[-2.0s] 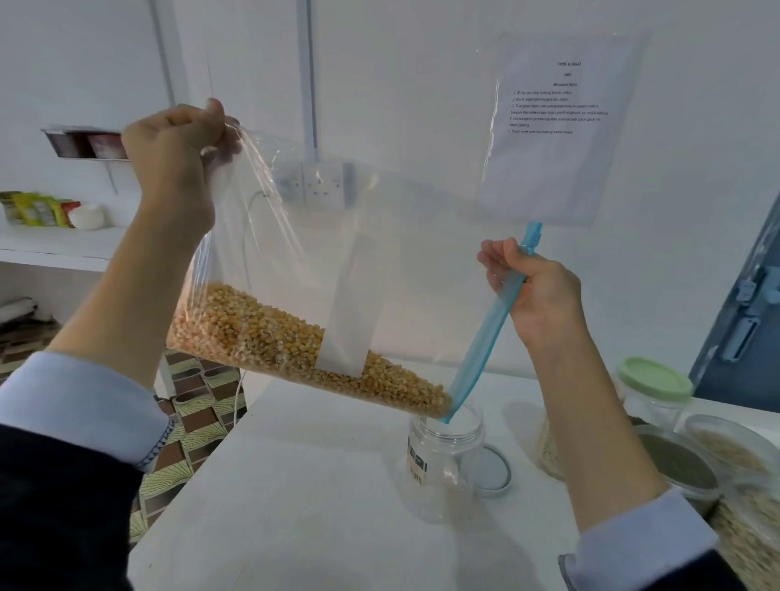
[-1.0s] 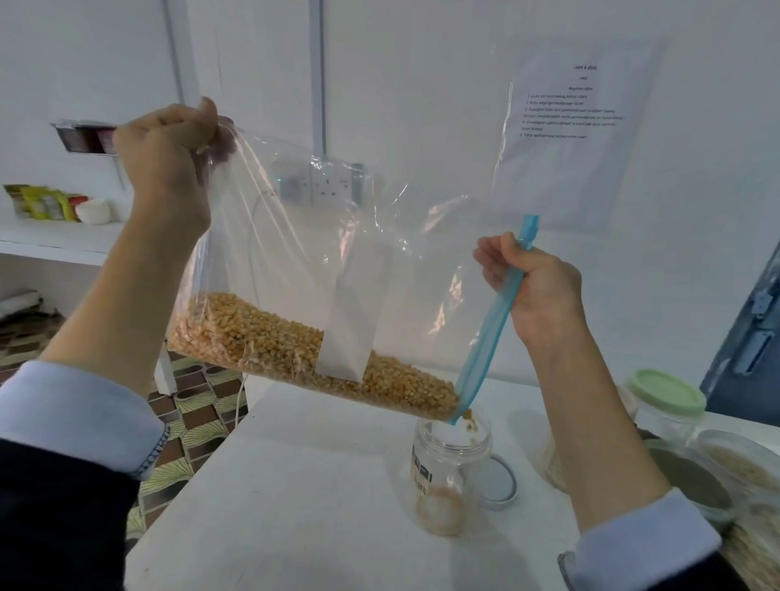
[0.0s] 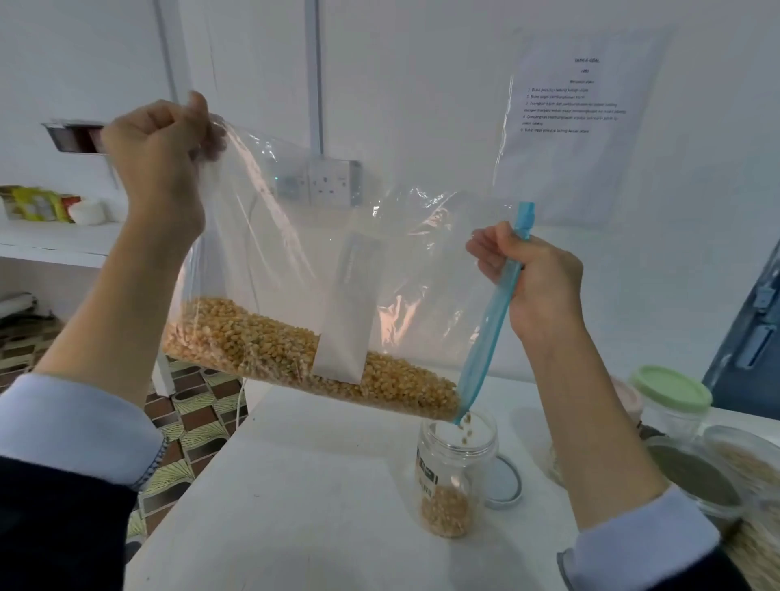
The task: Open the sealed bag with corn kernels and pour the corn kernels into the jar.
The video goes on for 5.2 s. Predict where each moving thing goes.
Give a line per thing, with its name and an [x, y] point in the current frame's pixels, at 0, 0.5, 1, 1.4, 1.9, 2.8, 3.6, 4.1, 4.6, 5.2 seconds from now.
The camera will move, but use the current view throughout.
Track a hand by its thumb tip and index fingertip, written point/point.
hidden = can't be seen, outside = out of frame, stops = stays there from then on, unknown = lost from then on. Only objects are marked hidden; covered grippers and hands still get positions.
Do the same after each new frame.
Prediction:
clear zip bag of corn kernels: [340, 281] [335, 286] [327, 289] [328, 290] [334, 292] [341, 293] [343, 299] [336, 293] stops
left hand: [213, 100]/[206, 130] [203, 112]/[203, 138] [199, 119]/[194, 133] [199, 121]/[191, 132] [203, 119]/[202, 137] [221, 112]/[227, 131] [227, 117]/[239, 136] [187, 80]/[226, 126] [185, 90]/[200, 138] [180, 92]/[194, 142]
right hand: [492, 226]/[485, 232] [482, 230]/[475, 237] [475, 231]/[467, 238] [474, 233]/[467, 240] [484, 235]/[477, 243] [481, 234]/[474, 241] [491, 239]/[477, 245] [490, 233]/[478, 244] [489, 232]/[477, 246] [479, 226]/[466, 242]

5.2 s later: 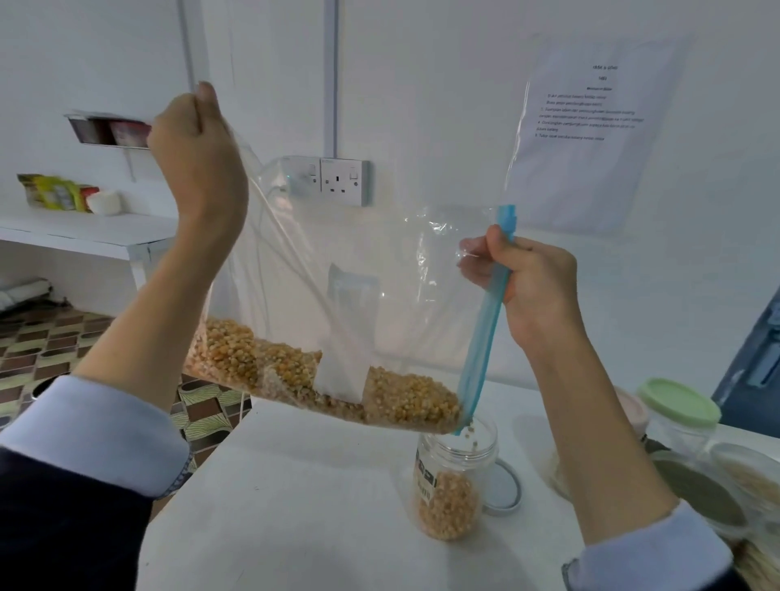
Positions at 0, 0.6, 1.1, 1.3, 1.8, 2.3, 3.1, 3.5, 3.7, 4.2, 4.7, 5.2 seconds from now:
clear zip bag of corn kernels: [344, 295] [337, 300] [339, 300] [341, 301] [344, 302] [352, 306] [353, 303] [355, 305] [356, 308] [350, 294] [348, 300] [355, 305]
left hand: [200, 89]/[211, 138] [180, 105]/[193, 152] [188, 105]/[204, 151] [190, 101]/[204, 149] [200, 106]/[206, 155] [211, 107]/[215, 158] [207, 102]/[210, 154] [204, 96]/[209, 150] [204, 106]/[222, 154] [213, 101]/[242, 139] [205, 99]/[227, 135] [216, 107]/[232, 143]
right hand: [488, 230]/[474, 246] [491, 236]/[478, 250] [491, 237]/[478, 251] [492, 238]/[479, 252] [489, 241]/[476, 255] [497, 248]/[485, 260] [500, 247]/[488, 260] [499, 244]/[487, 256] [496, 247]/[484, 259] [500, 239]/[490, 252] [498, 241]/[486, 255] [497, 245]/[486, 260]

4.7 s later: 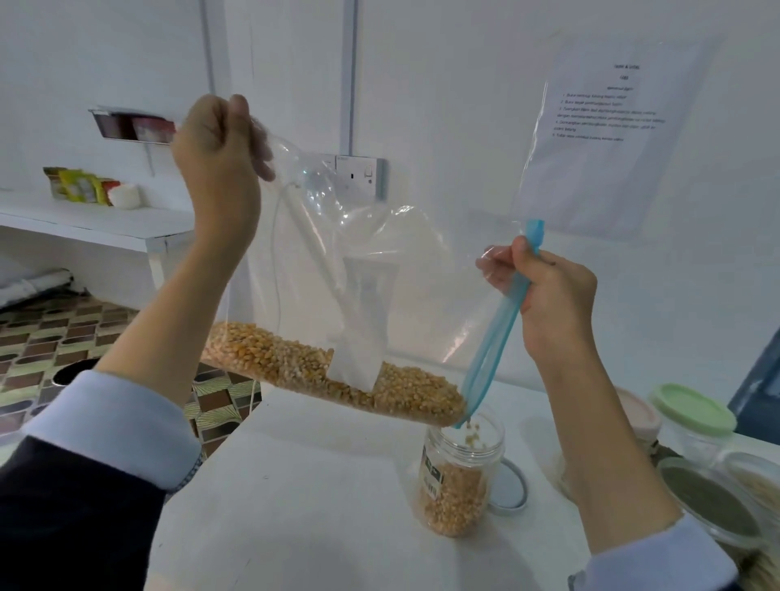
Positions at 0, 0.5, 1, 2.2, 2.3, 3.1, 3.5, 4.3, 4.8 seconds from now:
left hand: [228, 95]/[248, 130] [238, 104]/[252, 139] [228, 94]/[248, 129] [213, 79]/[235, 122] [214, 82]/[233, 125] [213, 80]/[242, 127] [215, 84]/[259, 128] [196, 82]/[243, 130] [193, 93]/[237, 132]

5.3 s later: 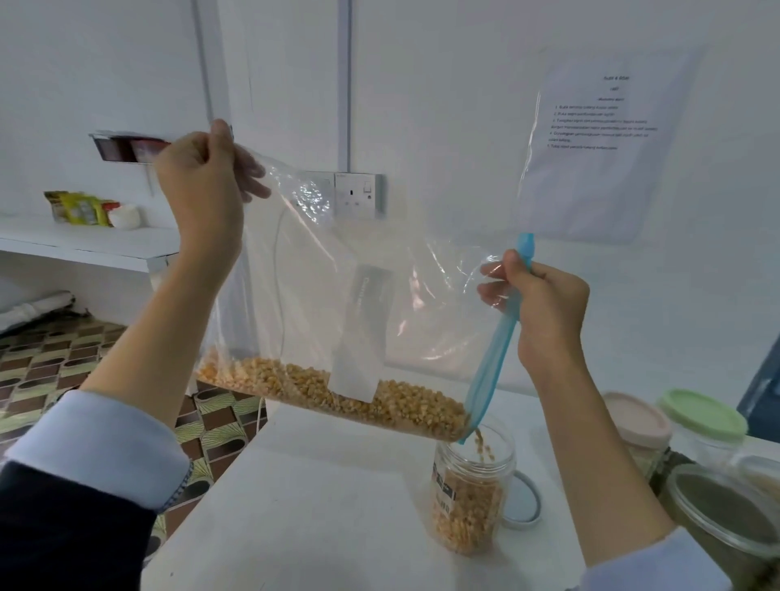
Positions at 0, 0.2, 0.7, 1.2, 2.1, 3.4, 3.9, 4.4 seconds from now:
clear zip bag of corn kernels: [357, 311] [359, 311] [362, 311] [371, 310] [368, 317] [372, 315] stops
left hand: [214, 123]/[252, 165] [223, 120]/[262, 163] [216, 118]/[255, 162] [222, 119]/[262, 163] [221, 114]/[260, 161] [231, 113]/[272, 161] [248, 102]/[280, 156] [242, 102]/[282, 154]
right hand: [510, 251]/[497, 264] [513, 252]/[499, 264] [521, 255]/[508, 268] [532, 260]/[520, 271] [529, 263]/[517, 276] [525, 269]/[512, 282] [531, 267]/[517, 281] [535, 270]/[521, 285]

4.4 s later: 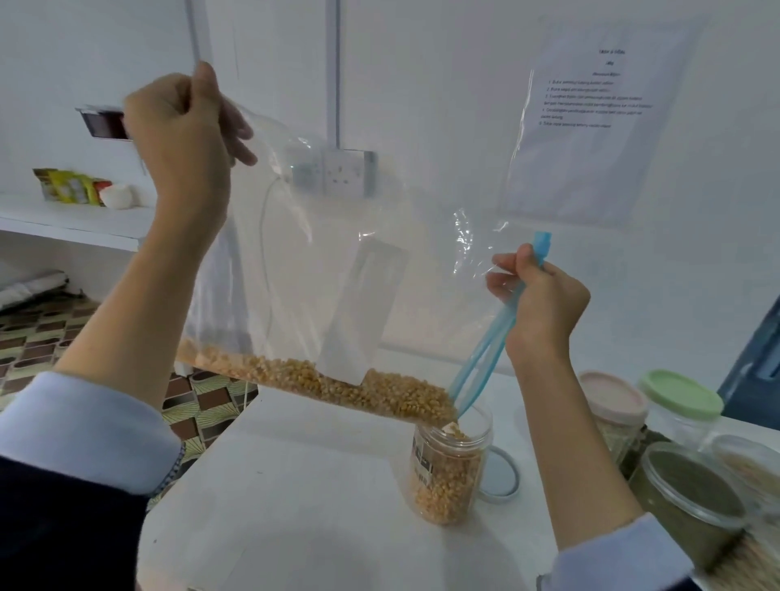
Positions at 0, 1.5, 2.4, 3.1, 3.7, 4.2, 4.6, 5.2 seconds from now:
clear zip bag of corn kernels: [352, 289] [357, 300] [365, 298] [372, 287] [383, 287] [374, 295] [368, 306] [368, 308]
left hand: [207, 60]/[251, 117] [222, 82]/[252, 142] [237, 79]/[260, 139] [247, 53]/[270, 112] [258, 54]/[276, 118] [282, 212]/[293, 146] [250, 209]/[269, 165] [253, 162]/[266, 175]
right hand: [514, 246]/[499, 260] [520, 253]/[503, 264] [524, 255]/[507, 263] [528, 250]/[512, 259] [532, 252]/[518, 261] [526, 262]/[517, 271] [516, 262]/[508, 271] [515, 263]/[505, 271]

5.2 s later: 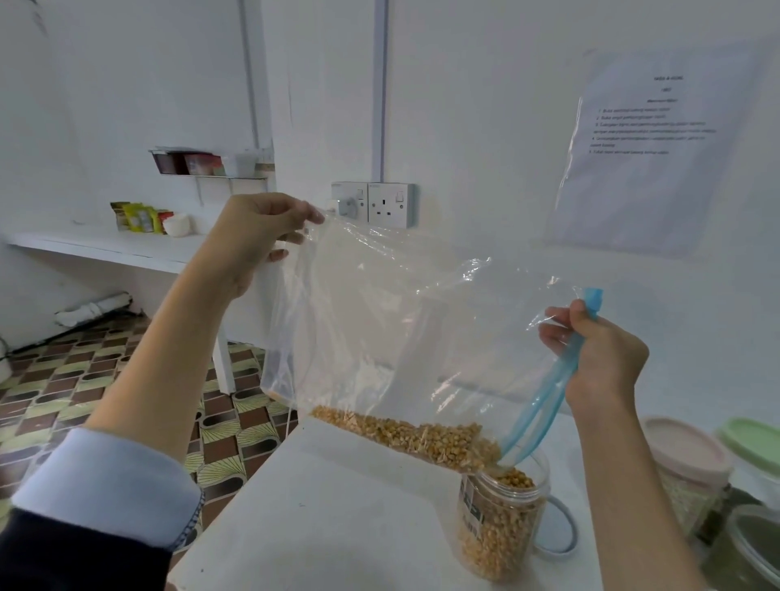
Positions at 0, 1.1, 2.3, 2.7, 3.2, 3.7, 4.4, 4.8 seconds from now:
clear zip bag of corn kernels: [417, 346] [422, 346] [430, 325] [428, 326] [425, 324] [435, 324] [427, 325] [439, 325]
left hand: [310, 206]/[322, 218] [312, 248]/[319, 234] [305, 189]/[321, 198] [319, 178]/[332, 197] [320, 174]/[334, 194] [335, 167]/[347, 190] [349, 164]/[348, 189] [362, 156]/[367, 181]
right hand: [571, 300]/[561, 309] [573, 302]/[565, 311] [606, 290]/[590, 301] [600, 299]/[585, 309] [597, 297]/[580, 306] [603, 300]/[587, 308] [604, 305]/[585, 313] [615, 307]/[599, 314]

